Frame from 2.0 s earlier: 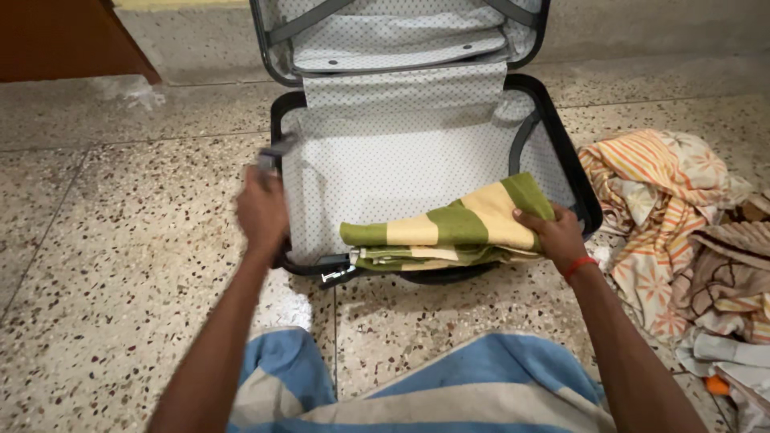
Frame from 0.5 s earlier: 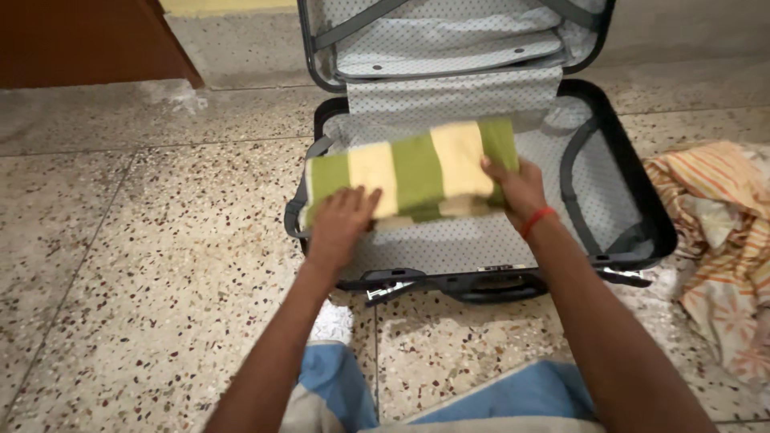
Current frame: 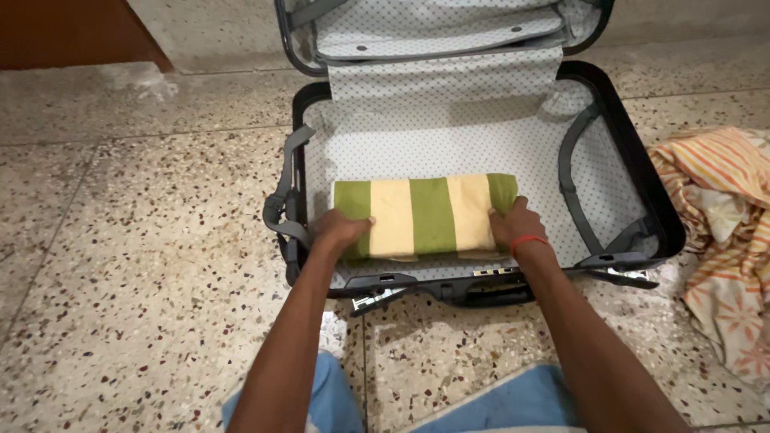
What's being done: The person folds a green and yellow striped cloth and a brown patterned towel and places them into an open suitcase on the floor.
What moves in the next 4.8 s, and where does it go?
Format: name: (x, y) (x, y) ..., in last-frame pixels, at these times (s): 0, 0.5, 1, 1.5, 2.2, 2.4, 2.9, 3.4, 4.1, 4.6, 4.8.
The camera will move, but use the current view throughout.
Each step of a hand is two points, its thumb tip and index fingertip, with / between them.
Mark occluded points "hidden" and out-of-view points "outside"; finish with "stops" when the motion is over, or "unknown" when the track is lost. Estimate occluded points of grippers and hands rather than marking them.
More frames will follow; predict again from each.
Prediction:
green and yellow striped cloth: (425, 216) (418, 219) (413, 230) (403, 236) (414, 236) stops
gray suitcase strap: (567, 186) (567, 186) (567, 186) (578, 192) (745, 145) (656, 177) (651, 155) stops
left hand: (372, 224)/(349, 224) (369, 218)/(357, 205) (367, 234)/(362, 218) (495, 241)/(463, 231) (491, 246)/(471, 241) (493, 247)/(473, 240) (492, 240)/(474, 256) (534, 282)/(507, 262) (528, 293)/(509, 272) (528, 292)/(509, 272) (533, 291)/(515, 269)
right hand: (491, 212)/(518, 208) (484, 226)/(513, 206) (477, 241)/(508, 211) (560, 231)/(576, 209) (747, 140)/(735, 154) (667, 200)/(665, 199) (655, 199)/(659, 190) (536, 274)/(539, 244) (768, 404)/outside outside outside

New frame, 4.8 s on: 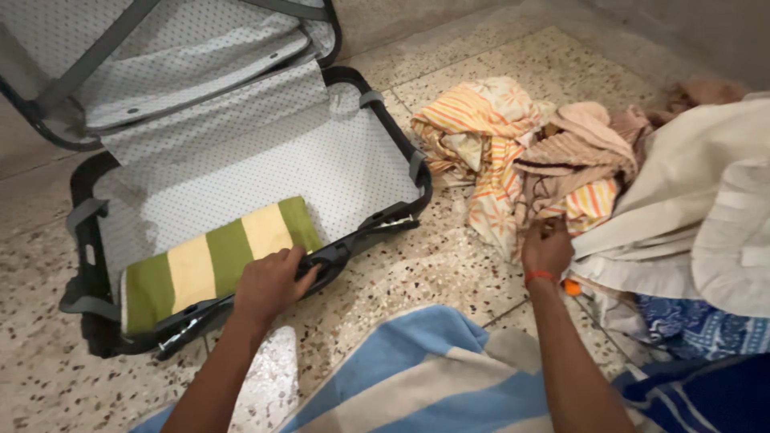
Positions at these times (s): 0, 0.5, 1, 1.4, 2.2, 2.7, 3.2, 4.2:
peach towel with brown flower pattern: (575, 156) (574, 158) (573, 156) (575, 151) (408, 257) (373, 374) (335, 393) outside
left hand: (316, 267)/(297, 255) (319, 267)/(298, 256) (318, 267)/(297, 258) (317, 267)/(298, 257) (316, 270)/(299, 257) (309, 415)/(285, 394) outside outside
right hand: (532, 216)/(541, 221) (504, 228)/(539, 219) (514, 214)/(543, 203) (547, 181)/(558, 178) (424, 263)/(433, 240) outside/(390, 362) (412, 393)/(397, 380) outside

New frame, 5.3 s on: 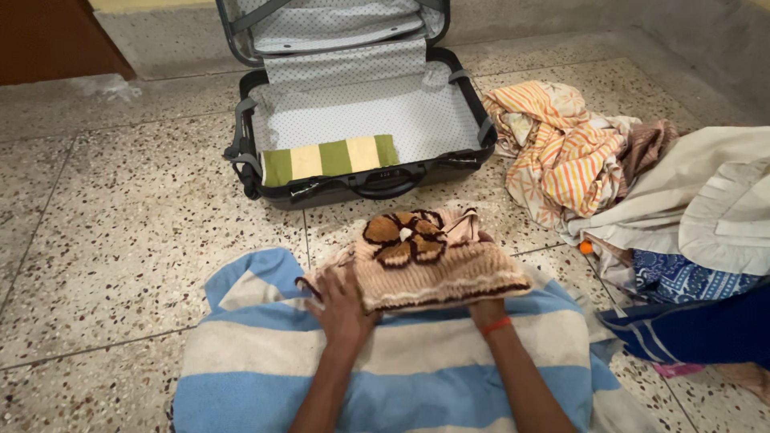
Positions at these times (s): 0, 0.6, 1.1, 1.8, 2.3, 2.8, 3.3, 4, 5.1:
peach towel with brown flower pattern: (415, 259) (394, 260) (391, 265) (355, 258) (367, 257) (400, 242) (397, 253) (390, 258) (389, 279)
left hand: (380, 316)/(351, 265) (400, 316)/(403, 287) (403, 329)/(385, 288) (289, 283)/(272, 275) (351, 289)/(323, 272) (320, 273)/(294, 272) (306, 273)/(288, 264) (359, 294)/(368, 273) (341, 272)/(361, 276)
right hand: (458, 263)/(469, 240) (407, 314)/(398, 273) (450, 273)/(450, 262) (457, 267)/(456, 260) (429, 273)/(436, 261) (514, 233)/(537, 212) (498, 252)/(503, 260) (447, 275)/(443, 277) (438, 289)/(444, 261)

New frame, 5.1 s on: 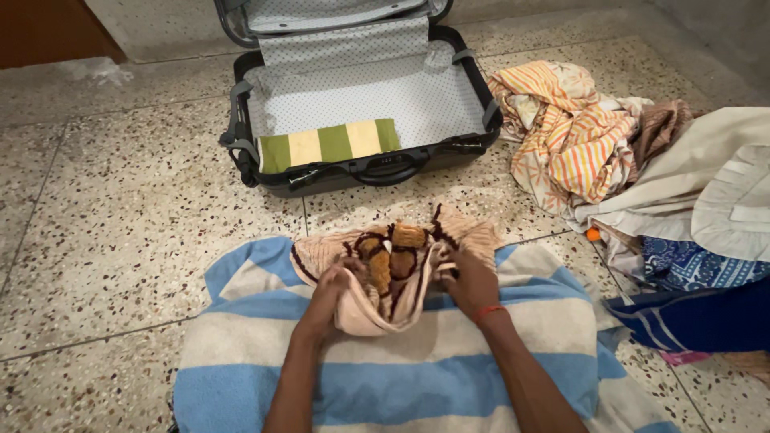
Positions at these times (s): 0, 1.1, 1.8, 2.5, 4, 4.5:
peach towel with brown flower pattern: (391, 267) (404, 265) (404, 251) (394, 258) (399, 243) (397, 241)
left hand: (342, 262)/(363, 265) (374, 294)/(362, 268) (315, 262)/(287, 251) (322, 285)/(294, 246) (352, 308)/(359, 283) (345, 286)/(351, 265)
right hand: (441, 277)/(447, 248) (441, 275)/(448, 251) (503, 228)/(506, 210) (465, 264)/(478, 227) (431, 256)/(432, 249) (429, 259)/(433, 251)

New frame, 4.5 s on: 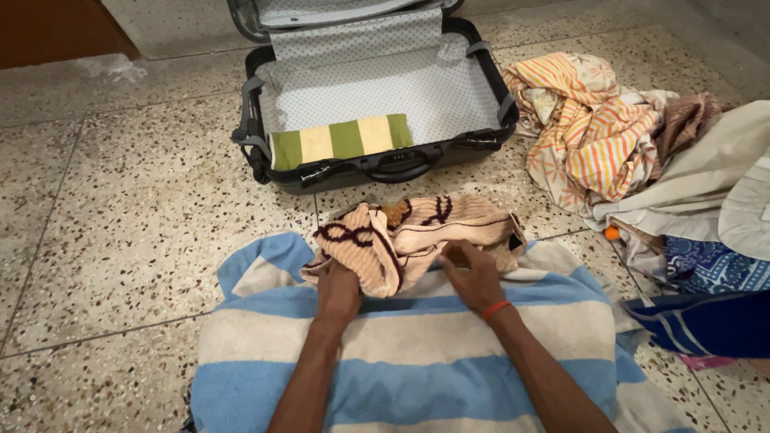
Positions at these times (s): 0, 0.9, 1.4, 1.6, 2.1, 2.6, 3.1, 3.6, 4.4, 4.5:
peach towel with brown flower pattern: (409, 241) (414, 245) (426, 127) (396, 199) (397, 238) (400, 233) (393, 238) (388, 229) (394, 251) (394, 251)
left hand: (356, 286)/(363, 264) (371, 309)/(387, 273) (312, 161)/(300, 141) (313, 263)/(321, 237) (323, 299)/(313, 280) (281, 258)/(278, 254) (268, 253)/(268, 253) (318, 266)/(305, 240) (437, 354)/(456, 339) (435, 347)/(450, 331)
right hand: (442, 260)/(446, 252) (472, 255)/(463, 234) (551, 99)/(558, 79) (495, 218)/(486, 200) (542, 234)/(538, 225) (562, 220)/(568, 216) (529, 250)/(546, 230) (474, 259)/(481, 242) (460, 263)/(476, 251) (474, 259)/(482, 250)

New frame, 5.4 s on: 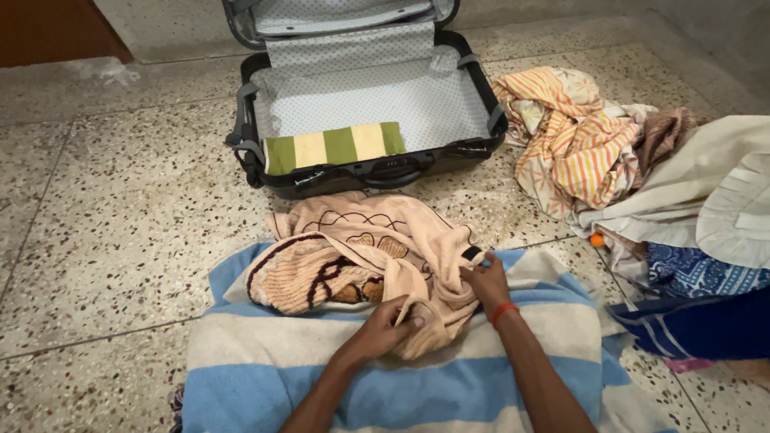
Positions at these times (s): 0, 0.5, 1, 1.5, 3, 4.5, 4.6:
peach towel with brown flower pattern: (373, 262) (362, 263) (359, 262) (356, 258) (354, 254) (372, 247) (374, 248)
left hand: (422, 322)/(423, 311) (417, 316)/(416, 304) (409, 313)/(406, 299) (411, 307)/(405, 290) (405, 276)/(409, 264) (386, 287)/(399, 277) (391, 289)/(401, 280)
right hand: (464, 268)/(484, 254) (456, 272)/(444, 264) (435, 310)/(417, 287) (423, 295)/(426, 277) (437, 284)/(437, 271) (464, 276)/(456, 273) (456, 286)/(449, 285)

